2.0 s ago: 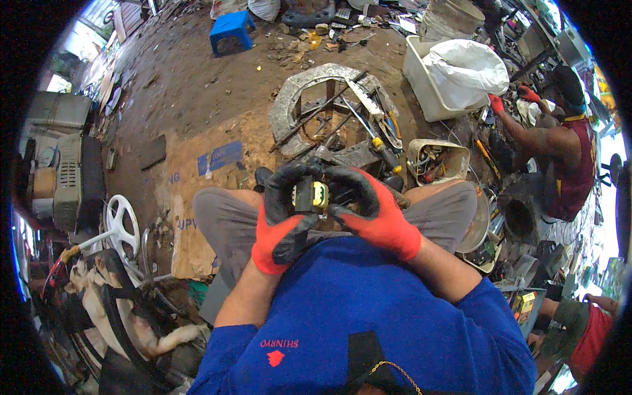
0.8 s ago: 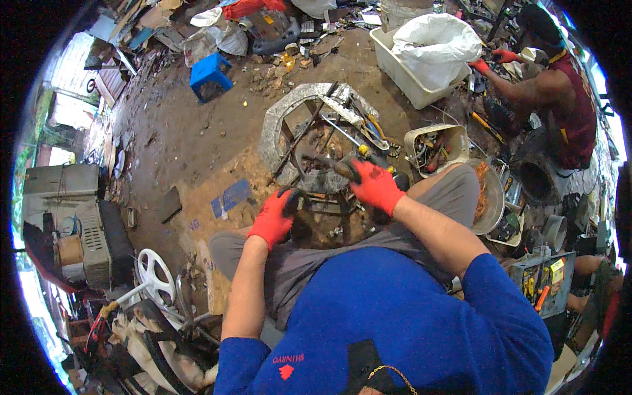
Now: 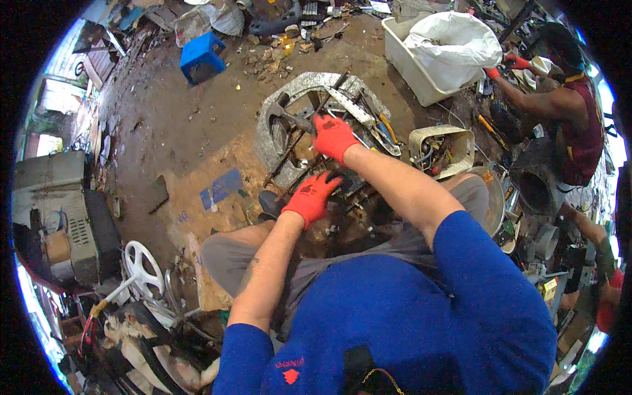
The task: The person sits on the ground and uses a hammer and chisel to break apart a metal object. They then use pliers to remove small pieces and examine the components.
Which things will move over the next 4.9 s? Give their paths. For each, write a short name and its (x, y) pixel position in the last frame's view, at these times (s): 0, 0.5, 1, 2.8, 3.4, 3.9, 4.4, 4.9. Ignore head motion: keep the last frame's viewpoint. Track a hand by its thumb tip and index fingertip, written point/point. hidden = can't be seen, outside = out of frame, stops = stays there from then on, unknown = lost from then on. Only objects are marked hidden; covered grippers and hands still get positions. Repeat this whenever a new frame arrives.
small transformer with yellow-taped coil: (319, 187) (334, 181) stops
claw hammer: (304, 124) (317, 123) stops
black-handled knife used as a chisel: (352, 107) (356, 104) hidden (313, 193) (312, 191) (313, 191) stops
left hand: (327, 201)/(342, 175) (331, 196)/(322, 169) (315, 202)/(308, 185) (298, 212)/(294, 198) (296, 210)/(293, 200) (298, 209)/(295, 198) (300, 215)/(298, 199) (302, 218)/(300, 199)
right hand: (324, 128)/(325, 114) (374, 126)/(374, 111) (341, 192)/(357, 165) (336, 243)/(333, 228) (336, 244)/(331, 232) (337, 244)/(331, 233) (351, 214)/(351, 197) (347, 126)/(348, 109)

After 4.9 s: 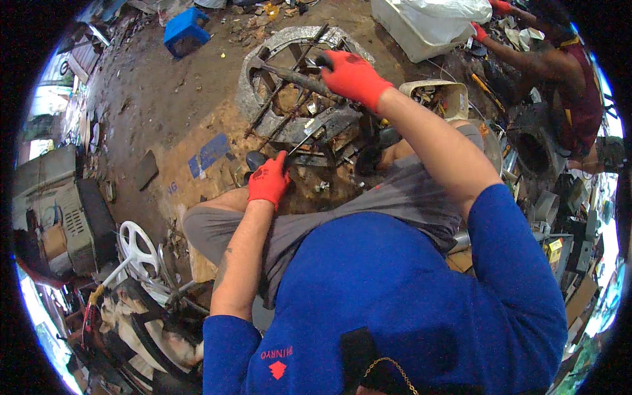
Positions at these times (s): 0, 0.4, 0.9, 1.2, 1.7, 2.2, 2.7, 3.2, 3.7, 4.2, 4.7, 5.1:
claw hammer: (294, 77) (288, 76) (279, 58) (347, 90) (367, 123) (372, 124) (389, 118) (403, 125) (389, 127) (349, 134) (347, 144) (345, 134)
black-handled knife used as a chisel: (298, 145) (297, 149) (300, 146) (303, 146) (304, 146) (306, 146) (306, 147) (305, 148) (302, 147) (285, 149) (283, 149) (280, 149)
left hand: (285, 173)/(282, 154) (285, 175)/(282, 155) (287, 173)/(283, 154) (289, 174)/(287, 155) (289, 175)/(290, 155) (292, 176)/(291, 162) (295, 176)/(291, 163) (291, 177)/(292, 165) (291, 178)/(288, 160) (280, 180)/(274, 165) (277, 177)/(272, 161) (273, 172)/(266, 158)
right hand: (321, 72)/(323, 57) (298, 83)/(303, 71) (284, 70)/(297, 58) (352, 119)/(357, 95) (380, 159)/(380, 130) (384, 155)/(386, 132) (397, 155)/(398, 135) (393, 161)/(391, 140) (388, 167)/(389, 139) (362, 156)/(368, 140) (356, 167)/(360, 143) (357, 160)/(361, 138)

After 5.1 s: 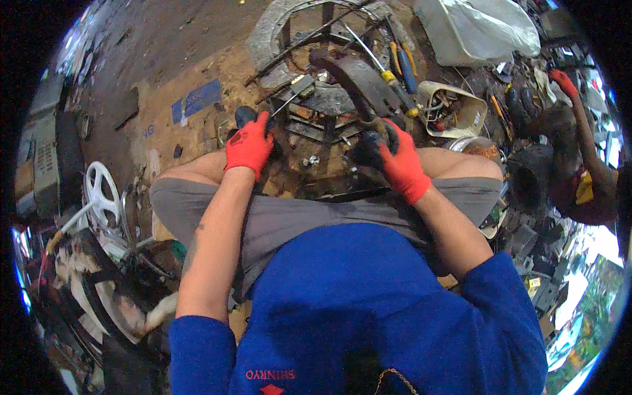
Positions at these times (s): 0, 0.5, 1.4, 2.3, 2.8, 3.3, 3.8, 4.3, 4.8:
claw hammer: (366, 111) (351, 111) (343, 116) (348, 120) (360, 118) (365, 110) (356, 117) (378, 98) (404, 104)
black-handled knife used as a chisel: (282, 107) (278, 105) (275, 94) (277, 104) (275, 105) (274, 103) (276, 103) stops
left hand: (268, 132)/(264, 113) (265, 127)/(258, 111) (259, 120)/(254, 104) (261, 129)/(257, 113) (260, 128)/(257, 111) (259, 125)/(255, 109) (254, 130)/(257, 111) stops
right hand: (373, 142)/(381, 120) (361, 139)/(371, 125) (354, 143)/(365, 130) (357, 143)/(362, 132) (366, 141)/(362, 134) (373, 133)/(370, 128) (362, 142)/(368, 127) (370, 144)/(376, 122) (371, 144)/(376, 121)

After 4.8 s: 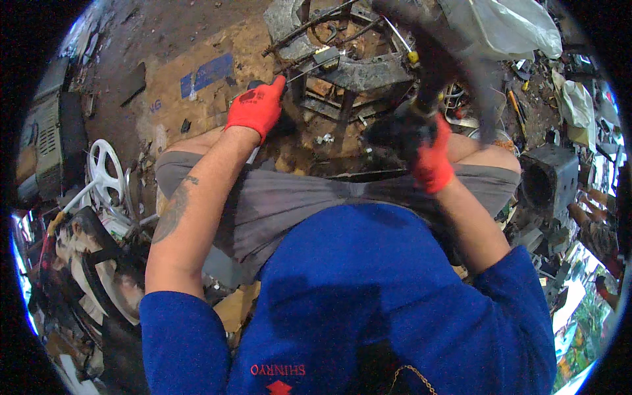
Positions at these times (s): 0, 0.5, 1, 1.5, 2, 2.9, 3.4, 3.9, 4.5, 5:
claw hammer: (430, 89) (383, 102) (380, 95) (372, 99) (379, 89) (379, 88) (391, 83) (393, 82) (391, 62) (394, 60)
left hand: (272, 102)/(278, 87) (273, 103)/(279, 86) (276, 108)/(279, 89) (275, 104)/(280, 86) (280, 105)/(279, 88) (284, 109)/(286, 86) (280, 107)/(283, 88) (284, 108)/(282, 88) stops
right hand: (394, 126)/(399, 104) (380, 131)/(392, 110) (381, 127)/(392, 108) (378, 123)/(392, 106) (386, 121)/(397, 107) (389, 117)/(395, 100) (390, 128)/(399, 106) (397, 115)/(404, 97) (390, 94)/(413, 84) (377, 88)/(402, 62)

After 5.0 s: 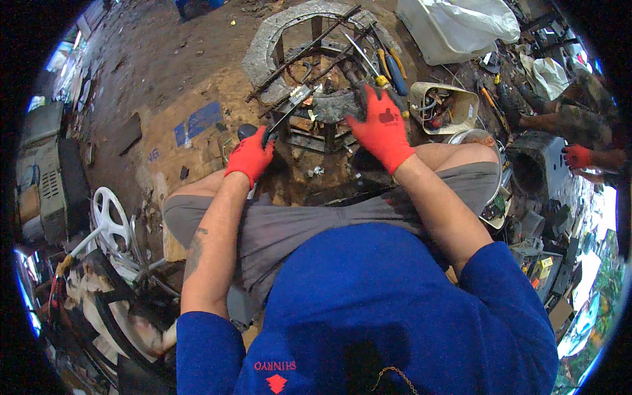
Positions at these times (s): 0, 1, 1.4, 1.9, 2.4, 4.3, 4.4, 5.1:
claw hammer: (357, 87) (341, 81) stops
black-handled knife used as a chisel: (281, 119) (281, 120) (282, 120) (280, 121) (284, 119) (258, 92) (257, 91) (261, 87)
left hand: (270, 142)/(263, 129) (274, 139)/(267, 127) (274, 138)/(271, 125) (276, 141)/(271, 128) (276, 139)/(272, 127) (258, 110)/(245, 98) (259, 109)/(246, 96) (258, 104)/(243, 91)
right hand: (349, 115)/(368, 86) (313, 104)/(326, 85) (312, 113)/(330, 95) (312, 102)/(321, 94) (315, 99)/(323, 92) (312, 100)/(314, 96) (312, 100)/(314, 96) (344, 98)/(334, 93)

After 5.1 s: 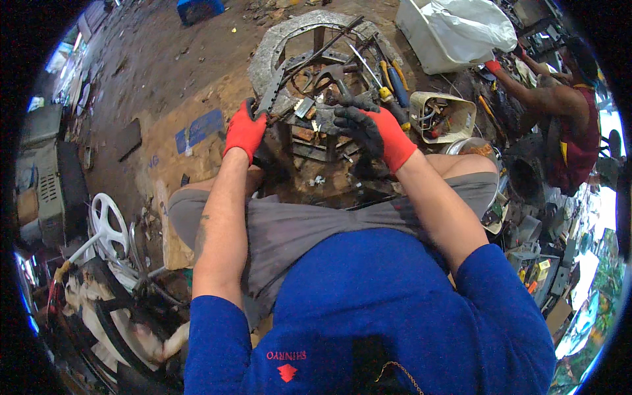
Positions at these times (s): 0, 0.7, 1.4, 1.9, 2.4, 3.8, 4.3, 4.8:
black-handled knife used as a chisel: (269, 97) (272, 89) (272, 90) (279, 76) (277, 77) (300, 82) stops
small green component: hidden (369, 127) (361, 137) (368, 146) (368, 148) (365, 164) (364, 165) hidden
left hand: (264, 113)/(248, 100) (262, 108)/(248, 100) (257, 105)/(247, 98) (267, 91)/(250, 86) (262, 93)/(244, 86) (355, 182)/(366, 154) (349, 185)/(364, 160) (340, 168)/(350, 148)
right hand: (351, 110)/(340, 104) (377, 131)/(358, 118) (370, 139)/(356, 130) (375, 148)/(357, 138) (375, 151)/(358, 138) (373, 170)/(355, 166) (371, 170)/(356, 165) (371, 168)/(350, 156)

